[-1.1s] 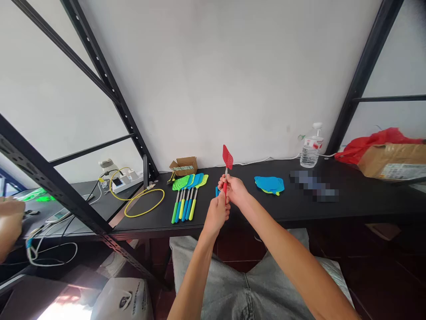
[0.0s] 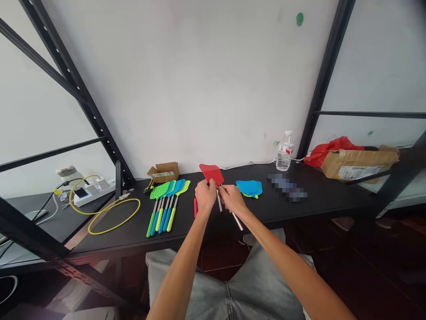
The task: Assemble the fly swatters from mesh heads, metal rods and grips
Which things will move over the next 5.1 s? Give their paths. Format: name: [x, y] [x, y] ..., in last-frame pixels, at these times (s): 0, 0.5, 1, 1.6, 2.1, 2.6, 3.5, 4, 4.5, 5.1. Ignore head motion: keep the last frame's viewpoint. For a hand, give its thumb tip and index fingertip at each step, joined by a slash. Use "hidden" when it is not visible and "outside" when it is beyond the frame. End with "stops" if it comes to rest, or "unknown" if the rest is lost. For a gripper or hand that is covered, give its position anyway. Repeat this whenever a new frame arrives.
red mesh swatter head: [212, 173] [232, 162] [218, 169] [185, 156] [249, 183] stops
metal rod: [235, 217] [245, 207] [245, 211] [247, 220] hidden hidden [216, 201] stops
yellow mesh swatter head with rod: [184, 187] [184, 187] [184, 187] [184, 187] [184, 187] [184, 187] [195, 179] [232, 164] [229, 154] [204, 178]
left hand: [212, 181]/[217, 189] [226, 166]/[231, 175] [217, 177]/[220, 185] [193, 160]/[196, 169] [245, 180]/[242, 183] [234, 177]/[228, 181] [187, 198]/[186, 197] [228, 187]/[227, 185] [191, 197]/[188, 195] [212, 179]/[214, 179]
right hand: [220, 188]/[223, 199] [234, 177]/[236, 188] [224, 180]/[222, 190] [229, 188]/[229, 199] unknown

